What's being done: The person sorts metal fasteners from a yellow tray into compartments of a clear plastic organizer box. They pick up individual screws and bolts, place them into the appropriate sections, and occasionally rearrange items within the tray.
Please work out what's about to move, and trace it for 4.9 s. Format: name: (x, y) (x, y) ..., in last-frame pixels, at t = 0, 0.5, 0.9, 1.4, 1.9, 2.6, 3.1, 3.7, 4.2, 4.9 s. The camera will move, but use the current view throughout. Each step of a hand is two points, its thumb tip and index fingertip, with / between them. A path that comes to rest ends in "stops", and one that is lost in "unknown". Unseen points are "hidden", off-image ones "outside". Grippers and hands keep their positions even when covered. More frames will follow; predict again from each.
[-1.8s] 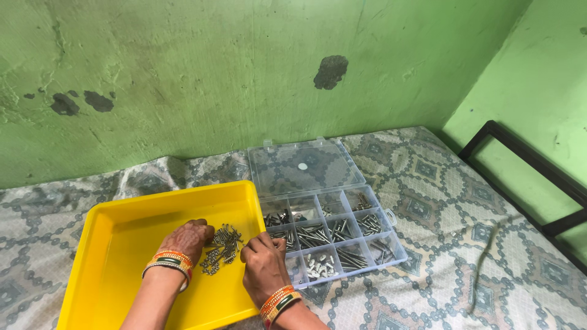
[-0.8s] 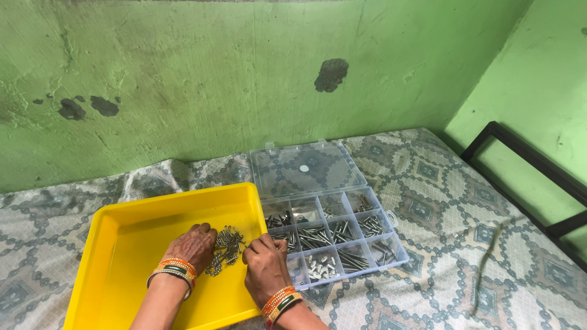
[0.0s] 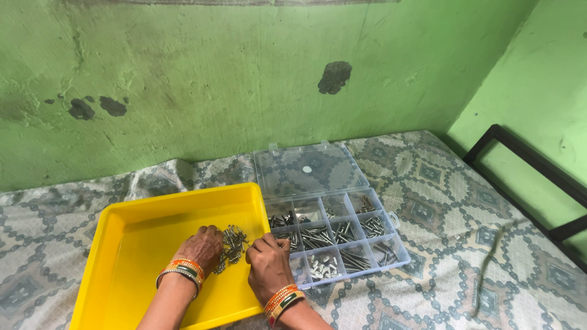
small metal screw: hidden (223, 219) (307, 205) (376, 232) hidden hidden hidden hidden hidden hidden
small metal screw: hidden hidden hidden hidden hidden hidden hidden hidden (209, 231) (262, 209)
left hand: (212, 246)/(213, 241) (220, 236)/(216, 229) (303, 212)/(302, 212) (378, 243)/(378, 238) (240, 206)/(246, 196) (217, 236)/(209, 234) (208, 238)/(211, 236) (219, 242)/(213, 245) (214, 244)/(211, 240) (266, 224)/(259, 217)
right hand: (257, 260)/(250, 262) (256, 261)/(249, 262) (254, 260)/(247, 257) (260, 264)/(252, 262) (260, 262)/(248, 253) (261, 261)/(250, 253) (260, 260)/(251, 254) (261, 259)/(251, 255) (260, 259)/(252, 256) (261, 261)/(249, 249)

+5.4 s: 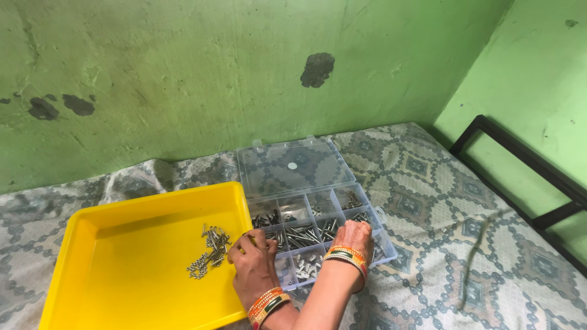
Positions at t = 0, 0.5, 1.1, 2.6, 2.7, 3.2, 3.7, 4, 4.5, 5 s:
small metal screw: hidden hidden (201, 231) (339, 219) (354, 225) hidden hidden hidden hidden hidden
small metal screw: hidden hidden hidden hidden hidden hidden hidden (207, 239) (231, 216) (358, 230)
left hand: (362, 244)/(364, 240) (227, 207)/(223, 201) (202, 233)/(196, 231) (340, 237)/(337, 226) (355, 243)/(354, 233) (261, 208)/(260, 200) (209, 248)/(204, 243) (216, 249)/(202, 245) (238, 224)/(230, 219) (355, 244)/(352, 241)
right hand: (240, 262)/(230, 249) (242, 264)/(229, 252) (242, 259)/(230, 247) (237, 256)/(231, 240) (238, 257)/(232, 241) (238, 259)/(233, 244) (240, 260)/(232, 253) (241, 262)/(232, 255) (239, 263)/(226, 240) (232, 253)/(228, 232)

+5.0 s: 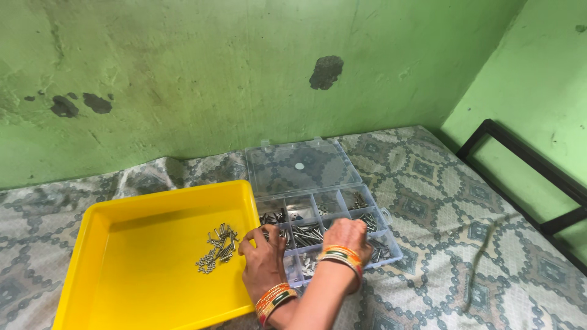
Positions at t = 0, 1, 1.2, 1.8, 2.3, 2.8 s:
small metal screw: hidden hidden hidden (231, 232) (228, 224) (310, 209)
left hand: (361, 240)/(358, 237) (217, 239)/(216, 228) (231, 243)/(222, 231) (234, 245)/(225, 236) (232, 231)/(223, 227) (313, 217)/(308, 213)
right hand: (242, 245)/(239, 224) (252, 257)/(241, 250) (252, 255)/(241, 249) (252, 255)/(242, 248) (254, 258)/(242, 250) (240, 246)/(237, 229)

